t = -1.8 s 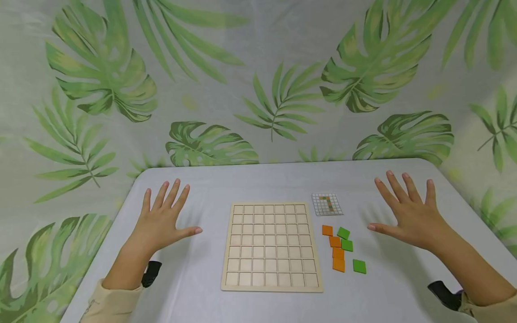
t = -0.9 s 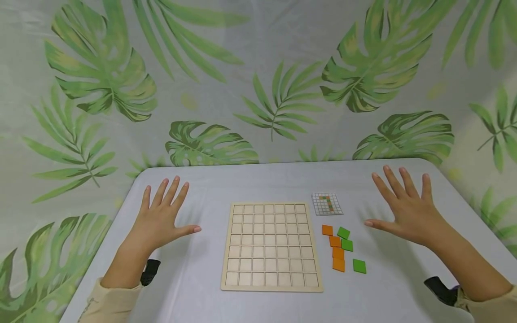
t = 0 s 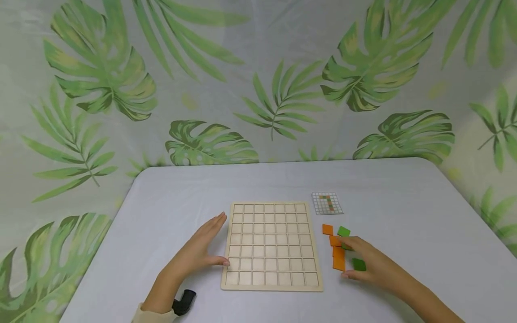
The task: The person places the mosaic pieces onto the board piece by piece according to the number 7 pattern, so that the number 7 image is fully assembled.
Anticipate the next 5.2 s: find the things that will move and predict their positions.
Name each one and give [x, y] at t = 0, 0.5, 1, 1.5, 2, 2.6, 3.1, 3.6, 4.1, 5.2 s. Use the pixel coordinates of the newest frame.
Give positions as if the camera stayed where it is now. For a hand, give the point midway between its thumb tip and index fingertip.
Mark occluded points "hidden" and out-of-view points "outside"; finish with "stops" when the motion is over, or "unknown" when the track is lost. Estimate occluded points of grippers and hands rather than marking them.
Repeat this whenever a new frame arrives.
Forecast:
orange square tile: [339, 264] [338, 266] [338, 262] [299, 217] [266, 217] [262, 221] stops
green square tile: [344, 231] [344, 231] [344, 231] [344, 231] [344, 231] [344, 231] [344, 231] [344, 231] [344, 228] [288, 204]
left hand: [231, 238] [234, 246] [237, 251] stops
right hand: [341, 254] [338, 265] [337, 259] [300, 218] [269, 217] [263, 221] [286, 210] [336, 216] [345, 226] [291, 204]

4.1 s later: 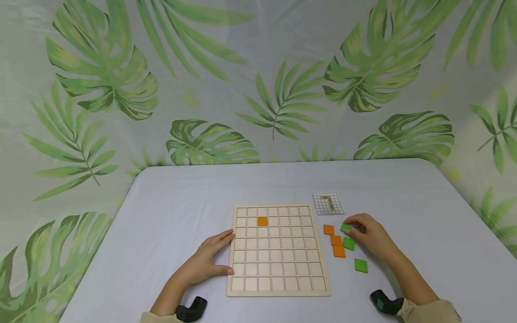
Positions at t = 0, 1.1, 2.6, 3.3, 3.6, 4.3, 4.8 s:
green square tile: [346, 228] [290, 204] [273, 221] stops
orange square tile: [329, 230] hidden hidden [328, 228] [328, 226] [298, 207] [286, 218]
right hand: [346, 226] [293, 204] [300, 210] [328, 225] [328, 224] [299, 207] [286, 216]

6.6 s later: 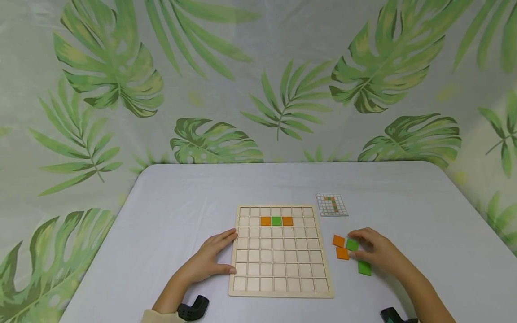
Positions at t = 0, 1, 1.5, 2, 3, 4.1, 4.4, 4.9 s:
green square tile: [352, 245] [303, 233] [289, 232] stops
orange square tile: [343, 254] [343, 254] [343, 254] [342, 255] [341, 256] [292, 243] stops
right hand: [350, 242] [306, 232] [291, 230] [300, 227] [343, 256] [295, 241] [293, 243] [322, 239]

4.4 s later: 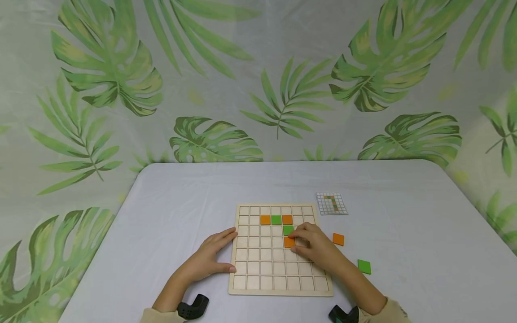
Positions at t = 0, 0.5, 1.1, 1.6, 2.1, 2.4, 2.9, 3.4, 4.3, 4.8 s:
green square tile: [364, 266] [364, 266] [364, 266] [357, 262] [315, 249] [299, 251] [291, 254] stops
orange square tile: [338, 240] [338, 240] [338, 240] [338, 240] [338, 240] [338, 240] [338, 240] [338, 240] [334, 237] [305, 255]
right hand: [293, 242] [322, 238] [359, 262] [355, 260] [317, 248] [299, 252] [292, 255] [321, 239] [336, 238] [307, 255]

